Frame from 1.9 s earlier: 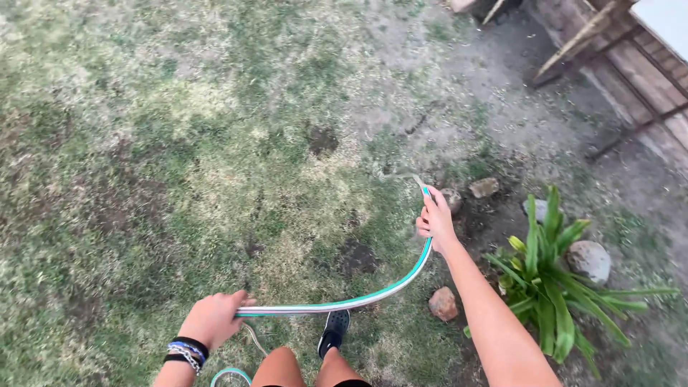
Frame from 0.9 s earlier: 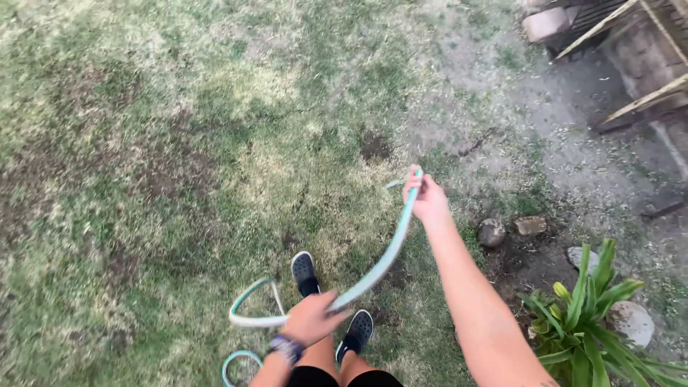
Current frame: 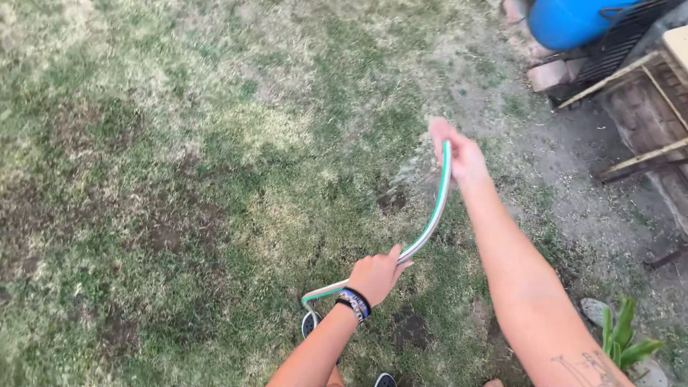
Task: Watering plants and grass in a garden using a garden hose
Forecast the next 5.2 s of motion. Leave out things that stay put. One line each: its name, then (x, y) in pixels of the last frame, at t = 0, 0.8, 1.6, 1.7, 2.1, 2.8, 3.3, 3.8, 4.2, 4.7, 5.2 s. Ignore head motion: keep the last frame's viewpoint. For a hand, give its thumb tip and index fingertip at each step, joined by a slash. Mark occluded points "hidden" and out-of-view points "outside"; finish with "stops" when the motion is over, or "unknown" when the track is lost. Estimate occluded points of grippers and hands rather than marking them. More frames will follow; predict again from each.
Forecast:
green and white garden hose: (428, 232) (482, 256) (602, 334) (599, 330) (545, 322) (360, 311) (276, 244) (261, 227) (250, 209) (203, 188) (193, 172)
left hand: (407, 265)/(399, 251) (461, 290)/(448, 279) (574, 374)/(550, 360) (545, 374)/(525, 363) outside outside outside (199, 351)/(206, 366) (165, 306)/(169, 324) (123, 283)/(130, 288) (118, 261)/(124, 269)
right hand: (452, 128)/(449, 127) (493, 170)/(488, 171) (635, 222)/(622, 216) (653, 212)/(640, 206) (677, 162)/(629, 168) (300, 125)/(298, 139) (191, 82)/(201, 93) (196, 90)/(207, 99) (199, 78)/(204, 92) (165, 64)/(173, 84) (149, 59)/(160, 82)

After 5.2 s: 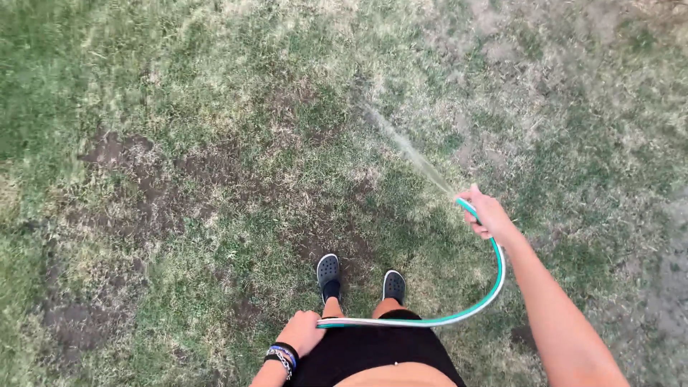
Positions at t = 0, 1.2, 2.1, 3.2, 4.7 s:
green and white garden hose: (443, 320) (460, 322) (460, 334) (458, 339) (495, 386)
left hand: (322, 328)/(319, 332) (335, 345)/(335, 351) (333, 344)/(334, 350) (333, 345)/(333, 351) (367, 340)/(362, 346)
right hand: (468, 189)/(453, 202) (460, 215)/(452, 232) (482, 229)/(471, 243) (508, 241)/(498, 256) (599, 338)/(562, 336)

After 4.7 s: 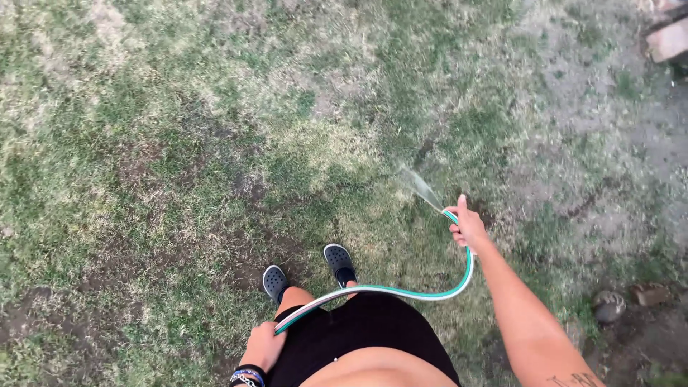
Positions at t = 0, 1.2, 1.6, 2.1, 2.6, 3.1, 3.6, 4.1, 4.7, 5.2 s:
green and white garden hose: (403, 293) (402, 294) (411, 281) (443, 257) (409, 200) (351, 105) (350, 65) (383, 85) (381, 75) (381, 87)
left hand: (280, 332)/(282, 339) (280, 313)/(277, 321) (284, 308)/(284, 309) (297, 280)/(290, 291) (286, 232)/(290, 233) (286, 191)/(282, 196) (282, 169)/(283, 176) (293, 154)/(294, 162) (292, 154)/(296, 164) (289, 162)/(295, 170)
right hand: (460, 194)/(441, 211) (495, 196)/(473, 207) (533, 171)/(501, 178) (614, 135)/(563, 135) (520, 35)/(489, 58) outside outside outside outside outside

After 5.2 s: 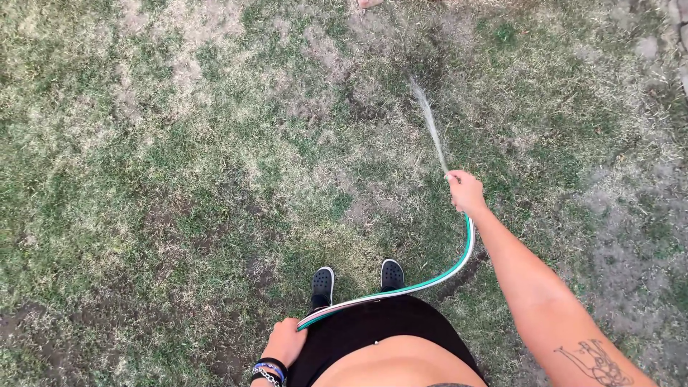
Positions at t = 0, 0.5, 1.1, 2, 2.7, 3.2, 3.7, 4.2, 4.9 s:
green and white garden hose: (417, 287) (417, 294) (416, 300) (418, 306) (419, 305) (419, 305) (439, 298) (465, 275) (424, 213)
left hand: (300, 329)/(303, 337) (301, 336)/(301, 342) (303, 344)/(304, 350) (303, 347)/(303, 355) (305, 345)/(303, 352) (303, 345)/(304, 351) (317, 341)/(316, 346) (336, 329)/(339, 333) (323, 276)/(320, 281)
right hand: (449, 177)/(442, 177) (445, 186)/(438, 184) (446, 196)/(439, 195) (462, 216)/(450, 214) (468, 212)/(460, 209) (476, 212)/(466, 211) (494, 185)/(484, 181) (540, 160)/(532, 155) (474, 92)/(481, 80)

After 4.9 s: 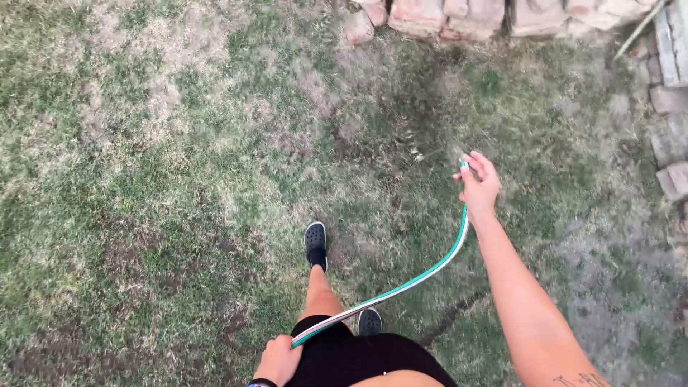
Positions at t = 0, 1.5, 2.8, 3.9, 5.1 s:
green and white garden hose: (406, 286) (348, 201) (366, 214) (429, 275) (408, 277)
left hand: (296, 345)/(293, 348) (269, 279)/(264, 289) (267, 281)/(264, 292) (329, 369)/(326, 374) (324, 384)/outside
right hand: (463, 164)/(470, 152) (362, 79)/(357, 73) (390, 102)/(383, 99) (450, 159)/(444, 156) (420, 144)/(413, 141)

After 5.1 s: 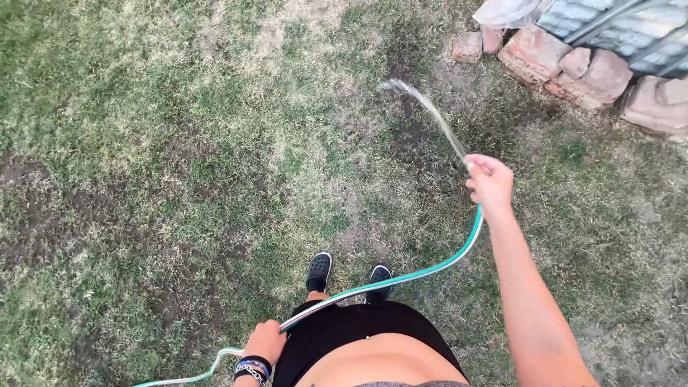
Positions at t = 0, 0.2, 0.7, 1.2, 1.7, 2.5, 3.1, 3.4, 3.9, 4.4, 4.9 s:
green and white garden hose: (400, 278) (406, 266) (418, 244) (412, 233) (400, 247) (401, 247) (397, 246) (395, 250) (394, 244) (387, 269) (381, 255)
right hand: (469, 165)/(464, 160) (485, 143)/(481, 136) (507, 95)/(506, 90) (494, 68)/(493, 64) (465, 94)/(461, 88) (463, 96)/(460, 89) (453, 97)/(450, 91) (449, 105)/(445, 98) (453, 99)/(451, 93) (426, 136)/(419, 131) (434, 129)/(428, 121)

